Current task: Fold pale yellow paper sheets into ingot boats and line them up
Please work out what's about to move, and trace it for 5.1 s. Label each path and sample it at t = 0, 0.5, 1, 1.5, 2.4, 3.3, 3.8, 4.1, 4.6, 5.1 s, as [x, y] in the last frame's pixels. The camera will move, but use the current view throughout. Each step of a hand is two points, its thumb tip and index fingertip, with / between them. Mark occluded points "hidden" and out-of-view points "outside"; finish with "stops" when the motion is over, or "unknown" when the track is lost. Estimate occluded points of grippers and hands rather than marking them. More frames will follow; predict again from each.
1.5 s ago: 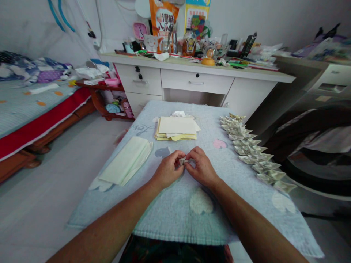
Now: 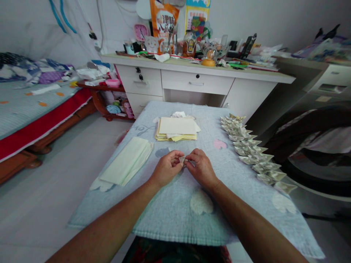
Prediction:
right hand: [186, 161]/[184, 161] [186, 162]/[184, 162] [186, 162]/[185, 165] [185, 161]/[185, 165] [187, 162]/[186, 163] [186, 162]/[185, 163] [186, 162]/[185, 163] [188, 162]/[185, 162] [187, 164]/[183, 161] [192, 166]/[189, 153]

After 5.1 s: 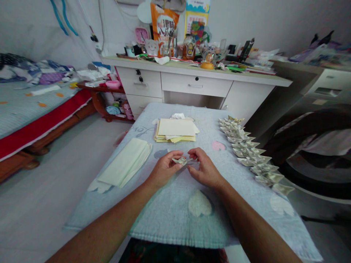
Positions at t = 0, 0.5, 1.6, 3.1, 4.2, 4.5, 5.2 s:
folded paper ingot boat: [183, 161] [183, 162] [180, 161] [181, 164] [182, 166] stops
left hand: [183, 165]/[183, 154] [183, 167]/[182, 158] [182, 166]/[182, 161] [181, 164]/[183, 162] [183, 166]/[184, 168] [183, 167]/[182, 172] [181, 166]/[182, 169]
right hand: [190, 167]/[188, 155] [185, 166]/[188, 164] [184, 166]/[180, 165] [186, 164]/[185, 168] [184, 167]/[184, 169] [182, 171]/[182, 172] [182, 169]/[181, 170]

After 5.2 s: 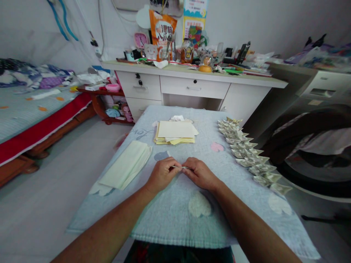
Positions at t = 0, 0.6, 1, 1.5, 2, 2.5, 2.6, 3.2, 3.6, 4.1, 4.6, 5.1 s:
left hand: [181, 167]/[182, 170] [180, 166]/[181, 167] [179, 166]/[181, 167] [177, 164]/[178, 163] [177, 163]/[177, 166] [181, 166]/[181, 167] [180, 165]/[180, 165] [182, 169]/[181, 169] [179, 166]/[179, 169] [179, 165]/[178, 168] [181, 167]/[180, 164] [180, 163]/[181, 162]
right hand: [182, 170]/[181, 172] [183, 167]/[183, 172] [182, 167]/[184, 175] [182, 166]/[184, 175] [183, 168]/[186, 176] [181, 170]/[186, 177] [182, 170]/[186, 177] [183, 168]/[185, 177] [186, 167]/[188, 175] [187, 167]/[190, 175] [186, 168]/[184, 168] [187, 166]/[186, 161]

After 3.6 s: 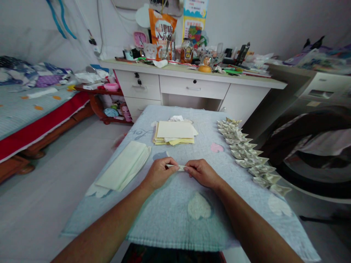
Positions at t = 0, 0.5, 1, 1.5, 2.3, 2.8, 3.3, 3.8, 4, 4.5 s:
left hand: [179, 167]/[178, 170] [178, 166]/[177, 168] [181, 168]/[180, 165] [179, 164]/[180, 163] [181, 168]/[181, 165] [181, 165]/[180, 163] [181, 165]/[180, 163] [180, 164]/[177, 163] [180, 164]/[176, 164] [185, 171]/[177, 168]
right hand: [185, 168]/[187, 176] [186, 168]/[189, 176] [185, 169]/[184, 169] [186, 167]/[185, 162] [183, 167]/[188, 166] [184, 167]/[185, 166] [183, 165]/[186, 164] [183, 165]/[183, 165] [184, 167]/[180, 166] [185, 169]/[182, 171]

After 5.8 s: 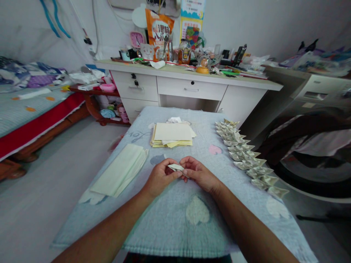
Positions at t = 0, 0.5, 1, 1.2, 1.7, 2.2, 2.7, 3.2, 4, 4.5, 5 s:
folded paper ingot boat: [176, 168] [178, 165] [178, 166] [181, 164] [180, 168] [181, 167] [180, 166] [198, 153] [242, 142] [239, 137] hidden
left hand: [183, 172]/[179, 168] [176, 164]/[176, 163] [171, 159]/[176, 163] [173, 160]/[176, 162] [178, 167]/[178, 165] [177, 166]/[178, 166] [174, 161]/[177, 164] [173, 161]/[177, 165] [175, 163]/[177, 165] stops
right hand: [184, 173]/[182, 165] [184, 167]/[187, 168] [187, 164]/[188, 166] [190, 161]/[190, 163] [184, 165]/[186, 164] [186, 167]/[186, 164] [191, 166]/[188, 169] [205, 156]/[206, 156] [250, 144]/[246, 145] [248, 140]/[245, 139] [196, 146]/[193, 146]

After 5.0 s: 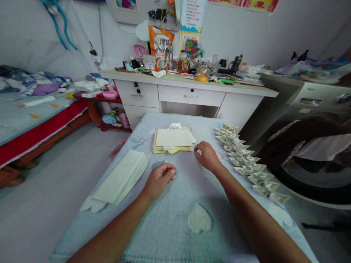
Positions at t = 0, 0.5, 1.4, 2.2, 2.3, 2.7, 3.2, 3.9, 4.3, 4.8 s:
pale yellow paper sheet: [174, 137] [174, 137] [174, 137] [166, 137] [166, 138] [173, 163] [184, 178] [185, 170] stops
left hand: [175, 171]/[176, 170] [173, 171]/[175, 171] [166, 167]/[170, 167] [168, 168]/[171, 167] [168, 167]/[168, 163] [169, 170]/[167, 162] [175, 181]/[176, 177] [174, 172]/[172, 166] [175, 171]/[172, 160] [165, 172]/[172, 164]
right hand: [196, 152]/[194, 152] [175, 150]/[172, 149] [167, 147]/[167, 148] [174, 134]/[176, 135] [174, 137]/[177, 137] [191, 165]/[193, 165] [196, 183]/[190, 176] [200, 168]/[201, 157] [202, 172]/[195, 162] [198, 181]/[189, 178]

